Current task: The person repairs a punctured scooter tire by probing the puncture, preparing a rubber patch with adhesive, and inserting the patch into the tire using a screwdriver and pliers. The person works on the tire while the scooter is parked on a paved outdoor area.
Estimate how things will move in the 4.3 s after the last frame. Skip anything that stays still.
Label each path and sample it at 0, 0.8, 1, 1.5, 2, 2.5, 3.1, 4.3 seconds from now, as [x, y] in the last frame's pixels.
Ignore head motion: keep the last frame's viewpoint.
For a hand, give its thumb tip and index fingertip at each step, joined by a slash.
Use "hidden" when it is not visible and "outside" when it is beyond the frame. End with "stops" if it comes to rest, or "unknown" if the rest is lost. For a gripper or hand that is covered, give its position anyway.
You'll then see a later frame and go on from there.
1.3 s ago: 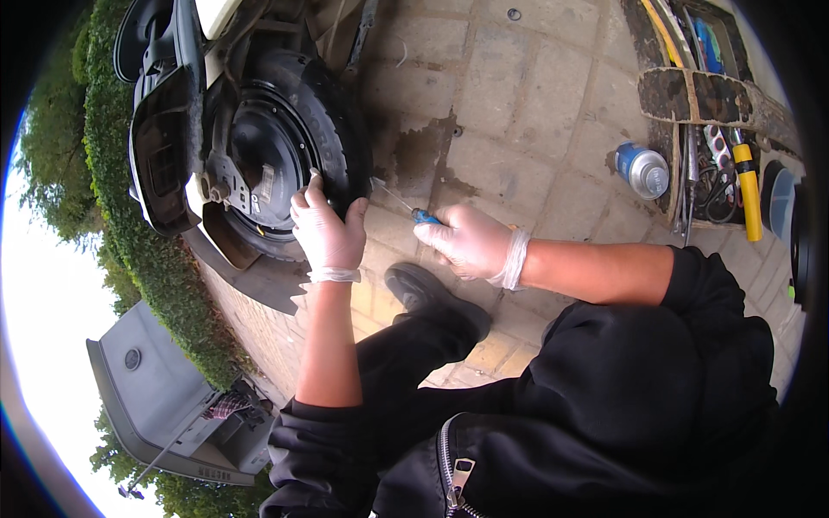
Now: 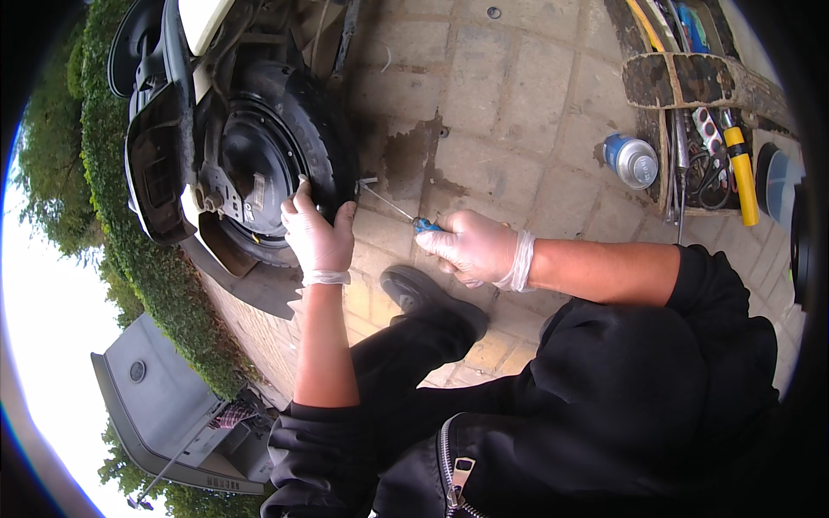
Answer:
blue-handled tire plug tool: [422, 225] [447, 232] [430, 227] [418, 183] [387, 65] [414, 26] [425, 21] [417, 9]
dark metal scissors: [709, 175] [709, 175] [709, 175] [716, 227] [716, 298] [393, 181] [366, 155] [365, 156]
left hand: [349, 205]/[304, 180] [434, 237]/[455, 189] [416, 232]/[441, 198] [420, 203]/[434, 162] [416, 81]/[401, 73] [444, 55]/[420, 16] [441, 47]/[424, 3] [429, 30]/outside
right hand: [414, 237]/[433, 257] [475, 219]/[482, 246] [648, 218]/[641, 209] [702, 169]/[702, 161] [694, 334]/[699, 269] [386, 208]/[400, 165] [360, 164]/[367, 147] [362, 166]/[379, 162]

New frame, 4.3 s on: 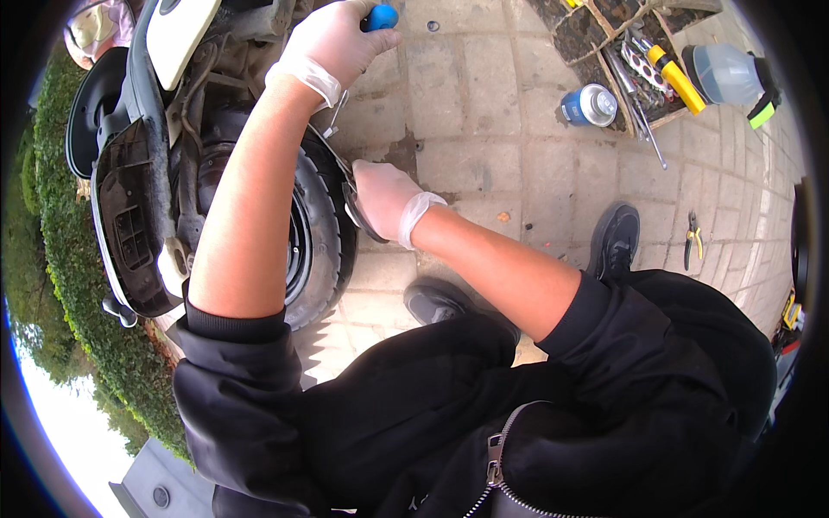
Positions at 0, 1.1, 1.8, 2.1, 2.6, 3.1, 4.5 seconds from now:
blue-handled tire plug tool: [377, 22] [289, 51] [376, 247] [376, 239] [392, 231] [389, 236] [366, 234]
dark metal scissors: [350, 184] [470, 172] [513, 129] [546, 117] [523, 131] [519, 126] [699, 108]
left hand: [393, 36]/[364, 7] [305, 35]/[287, 27] [382, 279]/[357, 236] [385, 270]/[360, 232] [390, 275]/[383, 230] [390, 267]/[375, 225] [353, 241]/[363, 238]
right hand: [350, 195]/[364, 188] [462, 193]/[476, 191] [552, 137]/[541, 113] [567, 135]/[559, 107] [555, 141]/[552, 126] [552, 132]/[546, 117] [692, 134]/[676, 84]

